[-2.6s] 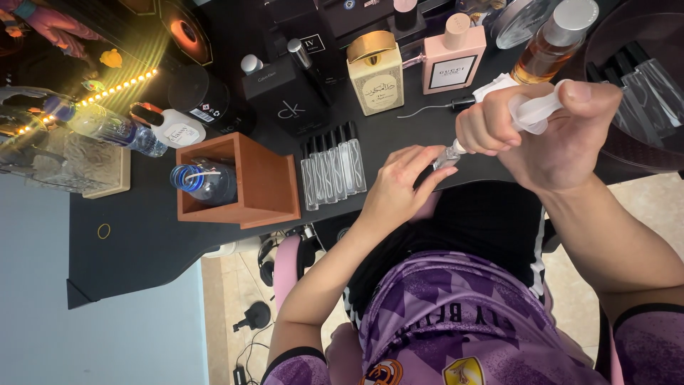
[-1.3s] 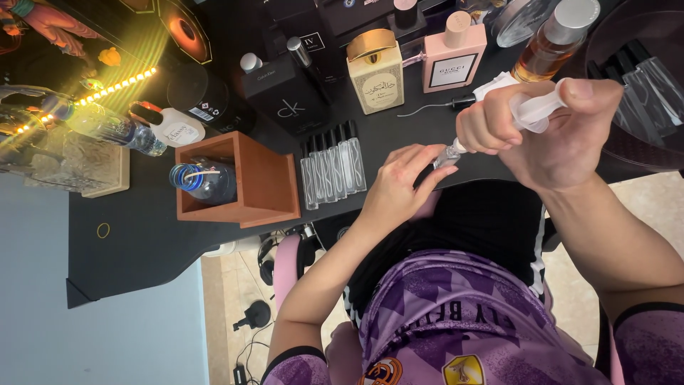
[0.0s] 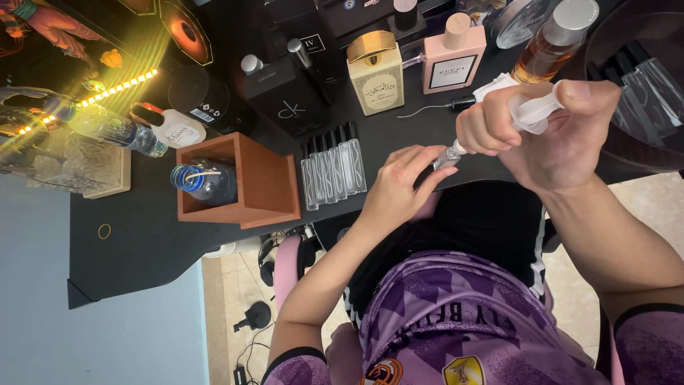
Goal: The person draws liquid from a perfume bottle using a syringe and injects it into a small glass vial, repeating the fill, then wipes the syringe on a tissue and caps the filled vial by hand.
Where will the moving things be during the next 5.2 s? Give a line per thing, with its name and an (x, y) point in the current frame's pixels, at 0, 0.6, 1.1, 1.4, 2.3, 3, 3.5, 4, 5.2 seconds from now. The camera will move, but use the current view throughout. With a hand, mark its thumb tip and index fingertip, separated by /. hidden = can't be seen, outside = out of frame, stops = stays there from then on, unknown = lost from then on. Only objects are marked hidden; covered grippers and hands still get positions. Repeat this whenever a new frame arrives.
right hand: (560, 84)/(524, 142) (558, 83)/(522, 141) (559, 85)/(523, 142) (558, 86)/(522, 142) (560, 84)/(522, 141) (559, 83)/(523, 141) (559, 84)/(524, 141) (563, 80)/(517, 142) (573, 78)/(495, 148)

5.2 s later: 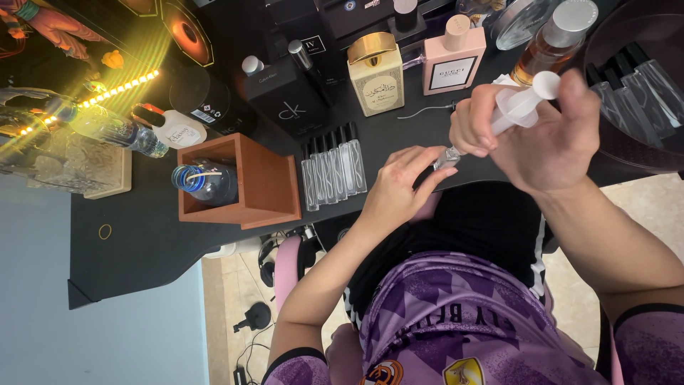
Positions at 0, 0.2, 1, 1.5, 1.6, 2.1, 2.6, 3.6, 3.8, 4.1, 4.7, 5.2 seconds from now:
right hand: (569, 80)/(492, 149) (561, 84)/(490, 141) (557, 94)/(514, 150) (563, 91)/(516, 145) stops

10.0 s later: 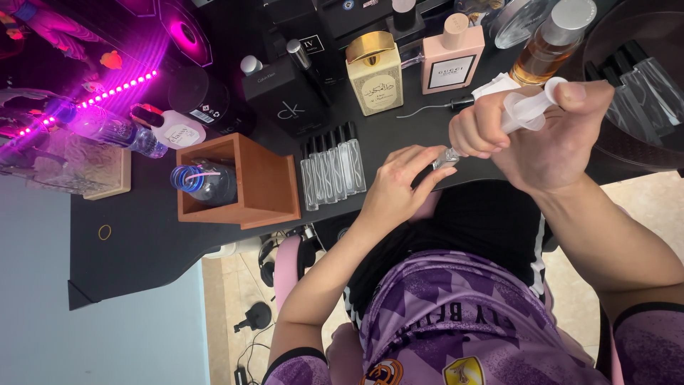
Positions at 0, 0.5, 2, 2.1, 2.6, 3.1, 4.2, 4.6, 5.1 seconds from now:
right hand: (563, 86)/(518, 143) (562, 86)/(517, 142) (553, 84)/(506, 144) (553, 81)/(505, 143) (569, 77)/(501, 146) (553, 89)/(507, 146) (559, 85)/(514, 144) stops

